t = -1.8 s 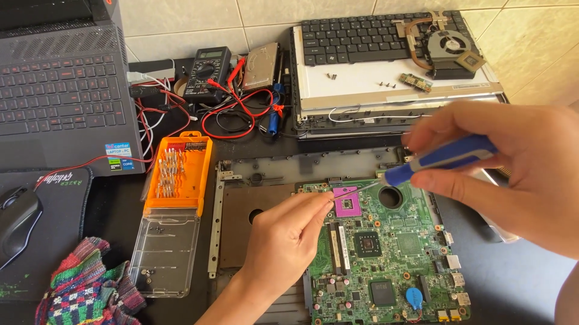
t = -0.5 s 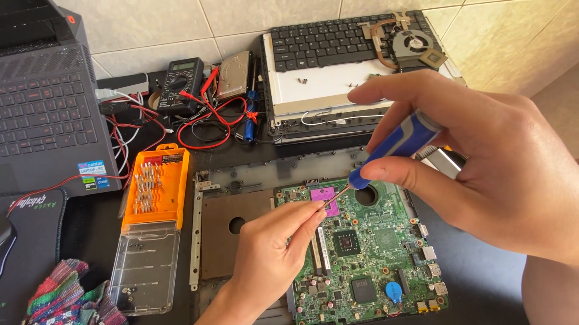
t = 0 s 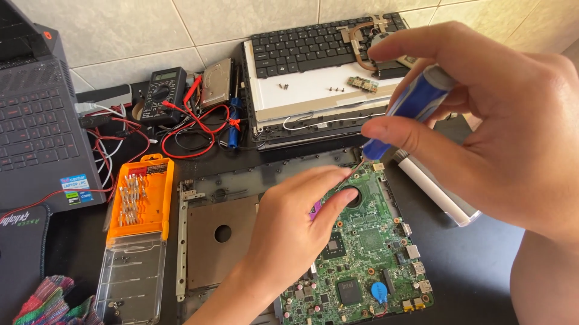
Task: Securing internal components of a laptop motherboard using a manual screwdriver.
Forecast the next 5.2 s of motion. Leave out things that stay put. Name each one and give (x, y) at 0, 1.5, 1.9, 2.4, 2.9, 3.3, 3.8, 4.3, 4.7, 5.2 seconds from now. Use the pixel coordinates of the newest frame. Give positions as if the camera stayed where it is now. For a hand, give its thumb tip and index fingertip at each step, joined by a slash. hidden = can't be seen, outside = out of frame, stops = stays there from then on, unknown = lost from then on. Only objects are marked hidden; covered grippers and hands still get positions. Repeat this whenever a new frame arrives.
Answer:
blue-handled screwdriver: (398, 122) (393, 111) (394, 111) (397, 113) (395, 116) (389, 116) (394, 113) (397, 114) (397, 115) (394, 129)
left hand: (353, 194)/(352, 175) (381, 145)/(387, 141) (386, 148)/(388, 142) (381, 145)/(389, 142) (384, 146)/(383, 149) (381, 144)/(375, 161) (385, 144)/(375, 159) (385, 143)/(363, 164) (387, 146)/(366, 167) (383, 149)/(368, 169)
right hand: (361, 125)/(372, 73) (408, 106)/(388, 96) (392, 112)/(399, 102) (405, 107)/(397, 104) (398, 112)/(395, 108) (408, 115)/(382, 86) (390, 121)/(390, 92) (389, 118)/(381, 94) (370, 121)/(400, 109) (376, 141)/(387, 123)

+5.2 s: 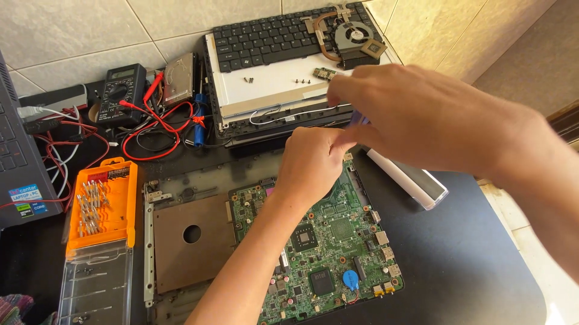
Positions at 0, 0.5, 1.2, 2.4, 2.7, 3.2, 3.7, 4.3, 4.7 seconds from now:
blue-handled screwdriver: (357, 118) (358, 117) (349, 131) (348, 112) (353, 120) (351, 114) (353, 111) (349, 121) (353, 111)
left hand: (349, 139)/(336, 159) (320, 161)/(321, 150) (309, 174)/(307, 190) (310, 177)/(313, 171) (309, 177)/(313, 171) (310, 177)/(314, 174) (307, 174)/(312, 180) stops
right hand: (339, 131)/(349, 112) (354, 126)/(345, 102) (329, 124)/(349, 106) (334, 118)/(339, 91) (333, 102)/(355, 86) (341, 115)/(333, 88) (339, 118)/(332, 90) (326, 113)/(347, 91) (337, 115)/(343, 91)

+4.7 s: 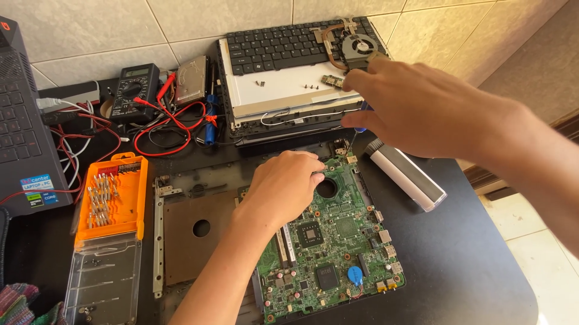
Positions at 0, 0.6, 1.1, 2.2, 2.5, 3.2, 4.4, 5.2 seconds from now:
left hand: (316, 175)/(319, 180) (284, 182)/(320, 173) (299, 175)/(321, 170) (301, 174)/(322, 168) (303, 174)/(321, 168) stops
right hand: (349, 116)/(353, 95) (347, 111)/(351, 100) (339, 109)/(348, 90) (350, 112)/(344, 99) (356, 119)/(343, 105) (355, 109)/(402, 121) (348, 114)/(414, 117) (348, 123)/(382, 127)

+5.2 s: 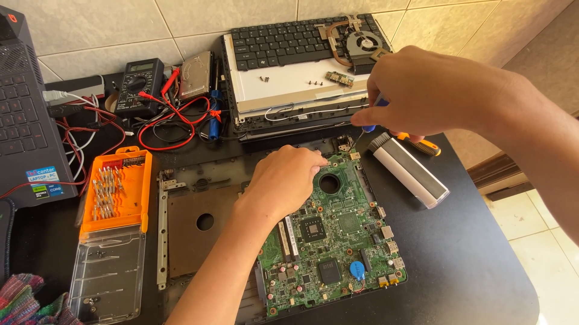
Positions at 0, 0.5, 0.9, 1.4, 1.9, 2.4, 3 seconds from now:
right hand: (353, 118)/(387, 123) (352, 111)/(396, 119) (362, 122)/(390, 129) (363, 127)/(374, 126) (361, 130)/(364, 119) (371, 118)/(361, 124) (364, 114)/(362, 108)

